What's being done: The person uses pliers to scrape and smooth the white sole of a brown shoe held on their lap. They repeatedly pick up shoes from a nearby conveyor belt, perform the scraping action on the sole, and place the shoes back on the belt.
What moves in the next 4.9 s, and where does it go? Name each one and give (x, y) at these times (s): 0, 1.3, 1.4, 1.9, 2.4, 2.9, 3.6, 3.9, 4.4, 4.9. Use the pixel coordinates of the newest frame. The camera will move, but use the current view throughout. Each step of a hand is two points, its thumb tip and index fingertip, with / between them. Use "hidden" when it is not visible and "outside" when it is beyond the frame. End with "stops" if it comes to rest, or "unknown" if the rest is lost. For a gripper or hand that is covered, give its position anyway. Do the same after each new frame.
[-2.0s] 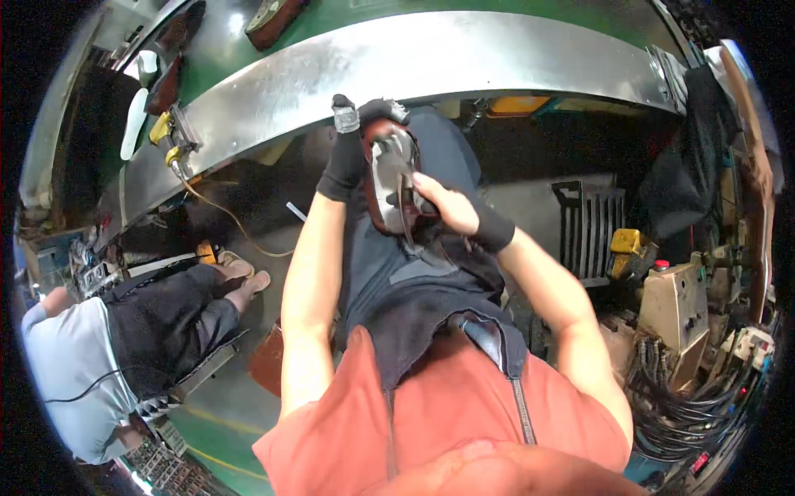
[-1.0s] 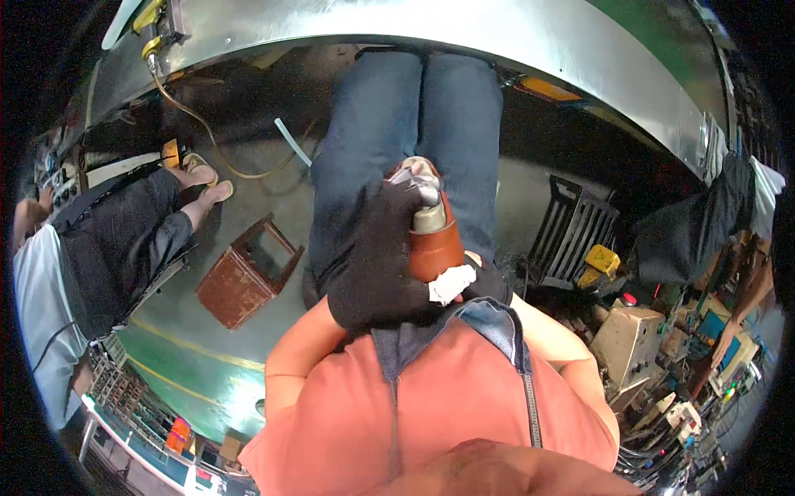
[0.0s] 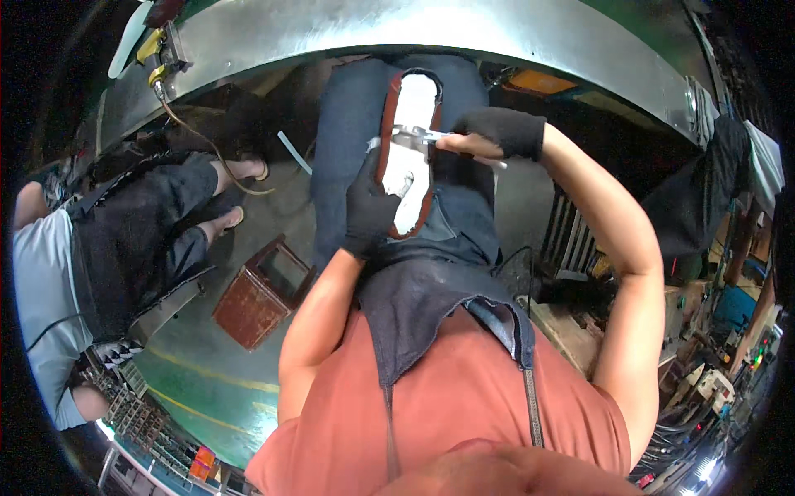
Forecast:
metal lasting pliers: (429, 139) (394, 188) (413, 181) (423, 199) (495, 191) (446, 162) (412, 223) (461, 136) (486, 143) (433, 204)
brown shoe with white sole: (409, 154) (415, 133) (420, 140) (420, 143) (412, 143) (435, 134) (424, 117) (441, 128) stops
left hand: (410, 175)/(382, 143) (405, 187)/(397, 172) (415, 205)/(403, 177) (429, 213)/(401, 177) (397, 139)/(367, 106) (432, 192)/(403, 154) (411, 127)/(408, 103) (456, 164)/(424, 109) (446, 117)/(427, 103) (441, 184)/(416, 109)
right hand: (436, 137)/(461, 145) (426, 200)/(438, 196) (439, 199)/(447, 197) (448, 226)/(455, 215) (510, 216)/(502, 223) (466, 176)/(489, 173) (441, 203)/(452, 189) (481, 151)/(497, 161) (501, 160)/(517, 162) (465, 198)/(482, 181)

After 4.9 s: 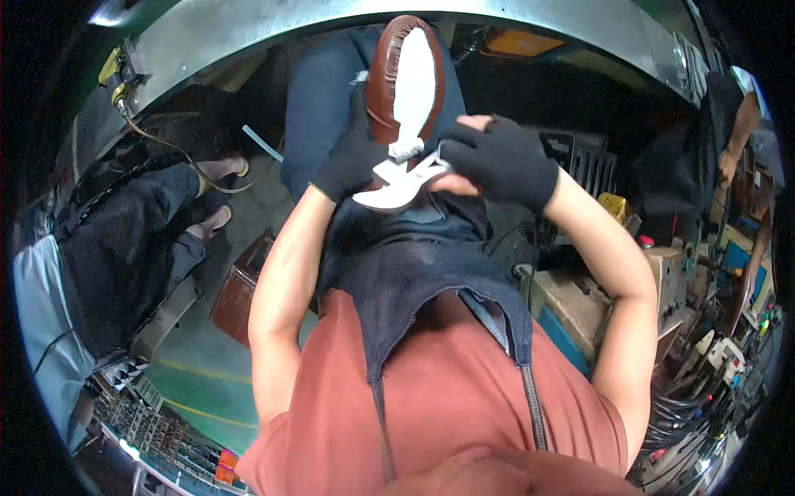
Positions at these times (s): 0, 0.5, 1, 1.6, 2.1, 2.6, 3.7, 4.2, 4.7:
metal lasting pliers: (405, 184) (447, 160) (428, 94) (426, 102) (487, 126) (395, 95) (414, 139) (408, 77) (407, 99)
brown shoe with white sole: (405, 99) (387, 17) hidden hidden hidden hidden hidden hidden hidden
brown shoe with white sole: hidden outside outside outside (318, 131) (375, 106) (364, 106) (373, 131) (383, 124)
left hand: (415, 160)/(380, 84) (389, 12)/outside outside outside (290, 93)/(279, 63) (309, 5)/(386, 32) (344, 98)/(354, 76) (351, 122)/(344, 108) (367, 95)/(353, 88)
right hand: (439, 173)/(458, 153) (450, 166)/(435, 192) (436, 94)/(430, 128) (431, 108)/(424, 127) (494, 143)/(479, 164) (419, 100)/(391, 125) (431, 179)/(425, 174) (418, 68)/(421, 104) (411, 103)/(443, 124)

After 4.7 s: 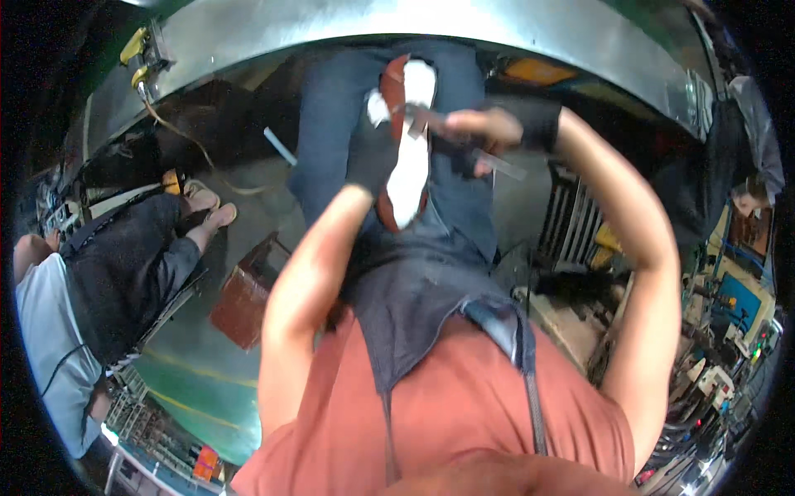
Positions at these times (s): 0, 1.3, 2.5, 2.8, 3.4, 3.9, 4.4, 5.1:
metal lasting pliers: (435, 122) (401, 241) (424, 155) (447, 146) (426, 167) (460, 135) (460, 123) (464, 179)
brown shoe with white sole: (406, 143) (412, 139) (434, 128) (424, 112) (422, 117) (436, 124) (430, 125) outside
left hand: (393, 113)/(377, 104) (413, 194)/(404, 178) (426, 186)/(391, 144) (426, 148)/(408, 114) (398, 131)/(403, 102) (422, 112)/(426, 99) (442, 158)/(437, 112) outside
right hand: (440, 126)/(467, 149) (438, 268)/(447, 254) (451, 171)/(479, 174) (467, 154)/(481, 140) (446, 195)/(459, 185) (473, 154)/(489, 154) (482, 140)/(505, 139) (471, 176)/(452, 209)

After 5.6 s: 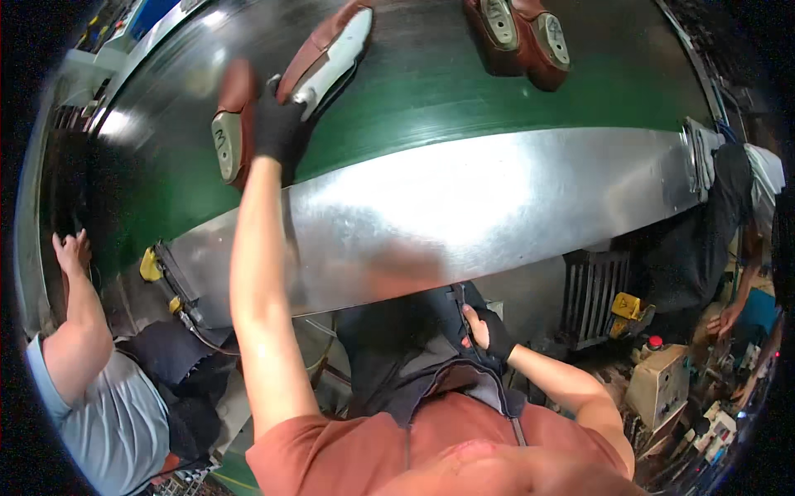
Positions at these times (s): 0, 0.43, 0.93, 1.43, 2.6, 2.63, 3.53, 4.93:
metal lasting pliers: (463, 310) (458, 317) (478, 391) (422, 370) (440, 378) (437, 380) (434, 337) (452, 399)
brown shoe with white sole: (327, 57) (286, 121) (414, 415) (414, 378) (415, 383) (415, 379) (421, 374) (423, 366)
left hand: (315, 99)/(287, 83) (270, 194)/(258, 175) (405, 385)/(401, 367) (369, 342)/(420, 323) (408, 378)/(392, 343) (407, 368)/(389, 337) (424, 365)/(417, 340) (432, 379)/(414, 365)
right hand: (466, 307)/(462, 331) (463, 325)/(459, 313) (487, 403)/(478, 407) (433, 367)/(417, 369) (450, 396)/(450, 399) (448, 385)/(447, 393) (449, 359)/(465, 343) (467, 417)/(482, 409)

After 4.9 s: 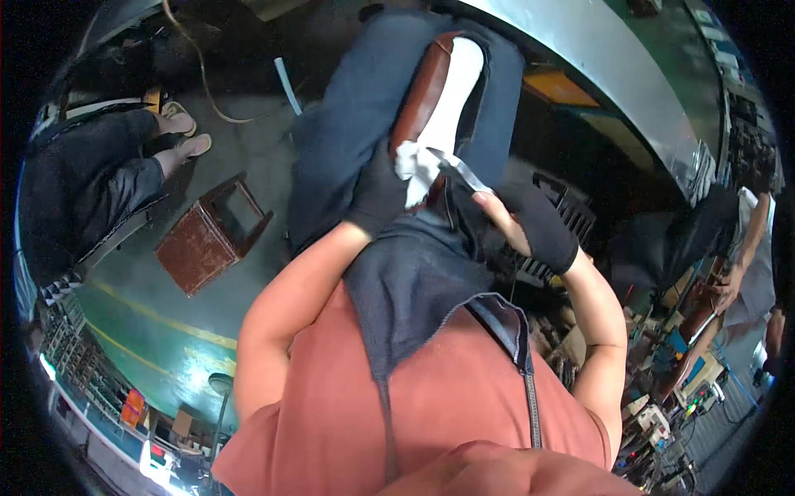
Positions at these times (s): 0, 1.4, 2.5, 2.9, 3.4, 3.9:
metal lasting pliers: (460, 172) (473, 152) (505, 141) (524, 128) (482, 123) hidden
brown shoe with white sole: (437, 114) (485, 110) (470, 126) (468, 105) (463, 115) (551, 3)
left hand: (413, 167)/(398, 141) (447, 171)/(429, 119) (452, 92)/(473, 90) (480, 99)/(463, 72) (462, 159)/(460, 86) (552, 5)/outside
right hand: (476, 205)/(488, 213) (492, 170)/(511, 166) (521, 166)/(534, 181) (537, 154)/(543, 166) (511, 159)/(515, 151) (462, 181)/(434, 198)

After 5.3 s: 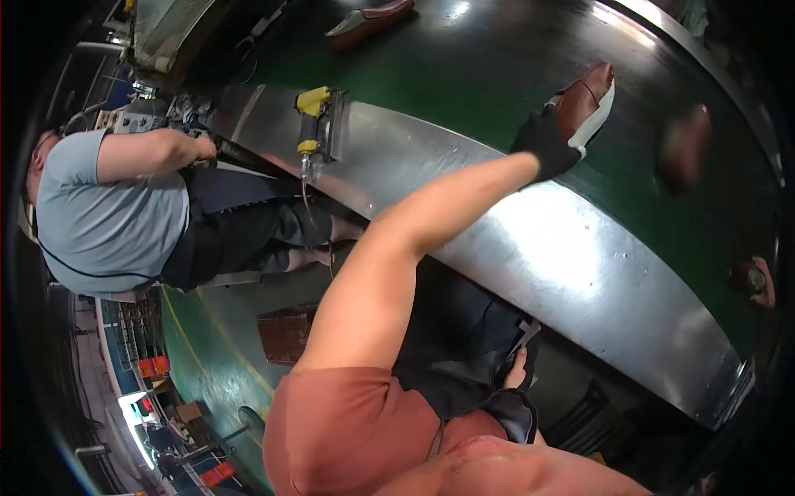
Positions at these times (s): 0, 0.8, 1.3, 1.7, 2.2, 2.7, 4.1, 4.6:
metal lasting pliers: (524, 340) (497, 418) (483, 381) hidden hidden hidden (505, 368) (475, 393)
brown shoe with white sole: (583, 109) (464, 406) (466, 396) (430, 445) (425, 424) (439, 423) (475, 364) (472, 357)
left hand: (575, 151)/(551, 111) (497, 375)/(504, 359) (483, 324)/(517, 343) (432, 444)/(433, 391) (435, 445)/(422, 406) (443, 462)/(430, 414) (489, 334)/(489, 307) (449, 373)/(455, 358)
right hand: (514, 353)/(510, 354) (487, 435)/(468, 434) (488, 393)/(467, 394) (425, 423)/(427, 408) (430, 450)/(435, 430) (449, 428)/(447, 409) (509, 382)/(520, 392) (479, 410)/(481, 411)

